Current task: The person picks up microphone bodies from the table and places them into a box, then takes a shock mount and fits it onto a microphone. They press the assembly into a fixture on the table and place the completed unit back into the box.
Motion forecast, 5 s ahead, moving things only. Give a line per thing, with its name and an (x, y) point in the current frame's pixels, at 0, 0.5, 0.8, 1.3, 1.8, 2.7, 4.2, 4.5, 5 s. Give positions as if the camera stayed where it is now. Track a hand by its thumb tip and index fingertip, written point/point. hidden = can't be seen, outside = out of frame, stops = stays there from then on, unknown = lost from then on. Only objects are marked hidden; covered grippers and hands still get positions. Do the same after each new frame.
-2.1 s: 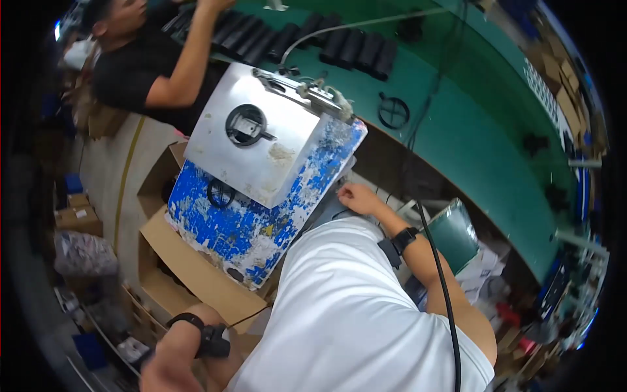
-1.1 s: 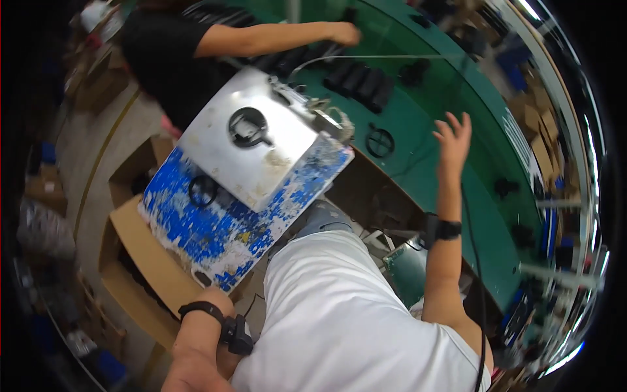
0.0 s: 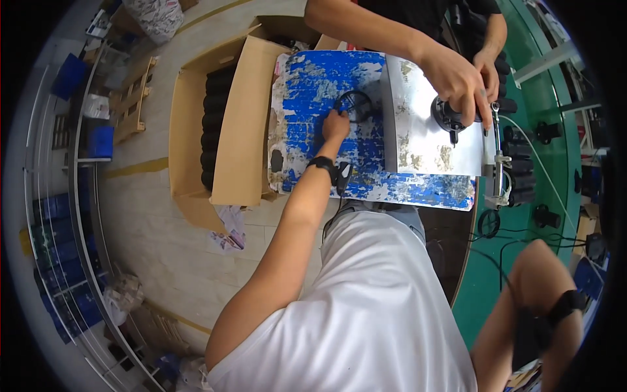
black ring shock mount: (354, 107) (355, 139) (406, 191) (425, 183) (487, 204) (484, 205) (454, 154) (458, 150) (454, 117)
left hand: (344, 113)/(338, 119) (339, 138)/(343, 127) (404, 164)/(418, 154) (388, 153)/(407, 166) (391, 164)/(422, 163) (407, 204)/(398, 190) (447, 154)/(459, 131) (452, 152)/(464, 129) (446, 115)/(449, 97)

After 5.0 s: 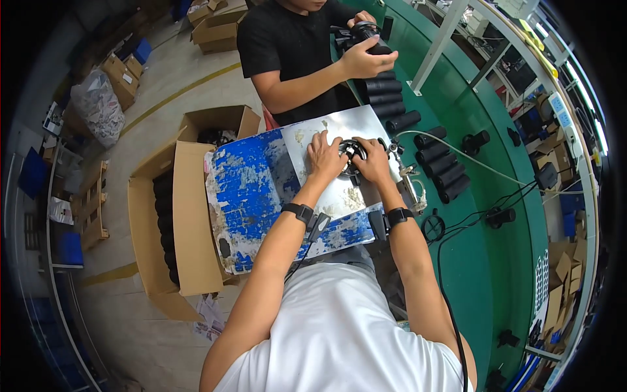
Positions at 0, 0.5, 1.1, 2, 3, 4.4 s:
left hand: (345, 157)/(343, 140) (354, 171)/(334, 140) (357, 175)/(334, 140) (358, 175)/(338, 141) (352, 182)/(350, 175) (248, 294)/(243, 289)
right hand: (356, 156)/(355, 140) (360, 155)/(360, 145) (368, 156)/(370, 156) (424, 155)/(418, 145) (349, 149)/(351, 150) (329, 271)/(326, 263)

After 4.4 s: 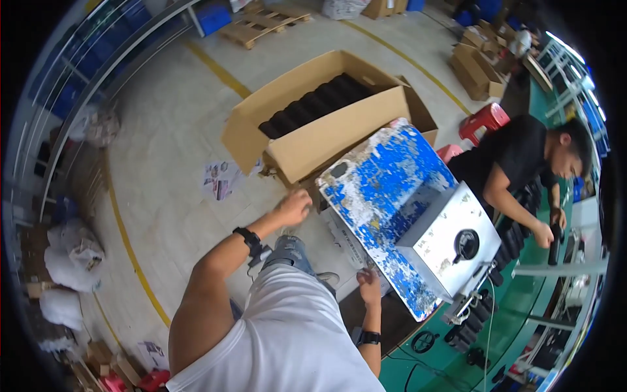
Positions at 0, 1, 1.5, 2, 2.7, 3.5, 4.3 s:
stack of black ring shock mounts: hidden (273, 145) (283, 149) (280, 147) (284, 150) (278, 115) (387, 179)
left hand: (306, 211)/(310, 204) (281, 135)/(276, 132) (283, 133)/(273, 128) (279, 137)/(276, 143) (282, 147)/(281, 149) (266, 119)/(270, 120) (381, 168)/(384, 168)
right hand: (359, 276)/(362, 270) (292, 149)/(297, 150) (294, 165)/(297, 171) (296, 154)/(295, 159) (299, 152)/(295, 161) (294, 120)/(293, 126) (394, 210)/(391, 209)

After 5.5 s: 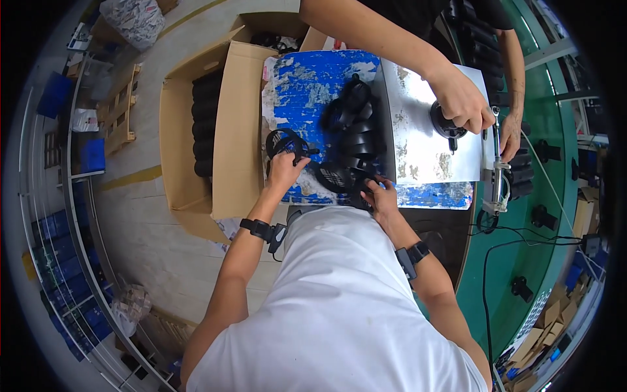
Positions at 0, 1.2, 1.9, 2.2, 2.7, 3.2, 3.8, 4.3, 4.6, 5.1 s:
black ring shock mount: hidden (360, 179) (388, 184) (380, 180) (460, 173) (460, 157) (457, 122) (450, 120) stops
left hand: (307, 162)/(298, 158) (326, 207)/(321, 201) (340, 213)/(357, 206) (380, 185)/(388, 164) (443, 150)/(441, 152) (454, 159)/(457, 138) (447, 124)/(449, 104) (444, 124)/(433, 86) (442, 140)/(432, 89) (443, 136)/(432, 87)
right hand: (367, 180)/(373, 176) (360, 187)/(359, 181) (392, 179)/(397, 178) (405, 198)/(394, 185) (451, 178)/(457, 160) (452, 161)/(456, 144) (450, 129)/(457, 112) (456, 136)/(465, 121) (466, 169)/(467, 154) (495, 162)/(494, 152)

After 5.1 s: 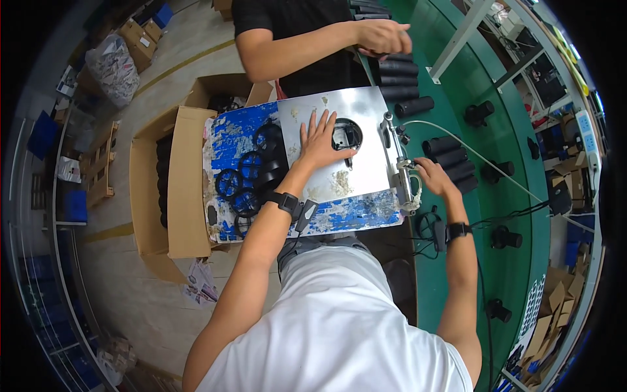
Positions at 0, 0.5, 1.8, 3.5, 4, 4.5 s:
black ring shock mount: hidden hidden (288, 209) (341, 167) (339, 183) (341, 139)
left hand: (351, 156)/(333, 115) (335, 159)/(338, 150) (283, 222)/(279, 232) (334, 174)/(332, 163) (339, 185)/(337, 161) (337, 139)/(334, 115)
right hand: (420, 167)/(418, 158) (341, 127)/(341, 127) (328, 233)/(326, 228) (347, 171)/(350, 155) (345, 188)/(350, 171) (354, 130)/(353, 118)

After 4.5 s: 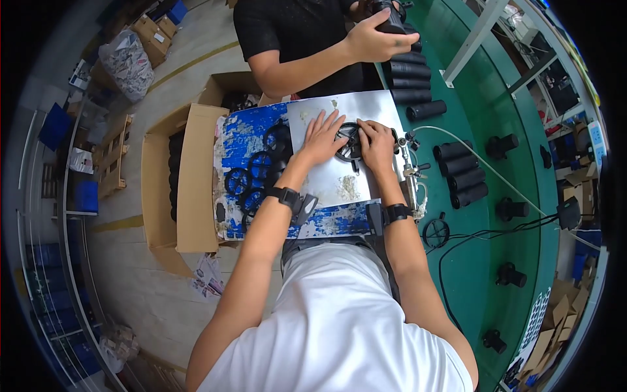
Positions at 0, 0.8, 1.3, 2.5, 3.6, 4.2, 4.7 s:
black ring shock mount: hidden hidden hidden (290, 211) (290, 211) (290, 211) (307, 209)
left hand: (346, 142)/(344, 118) (362, 163)/(343, 124) (347, 166)/(351, 153) (273, 230)/(267, 238) (292, 220)/(303, 233) (291, 224)/(306, 234) (302, 224)/(304, 236)
right hand: (363, 134)/(362, 122) (430, 173)/(428, 168) (356, 137)/(359, 135) (342, 230)/(342, 219) (343, 236)/(343, 226) (322, 230)/(325, 214) (311, 242)/(308, 209)

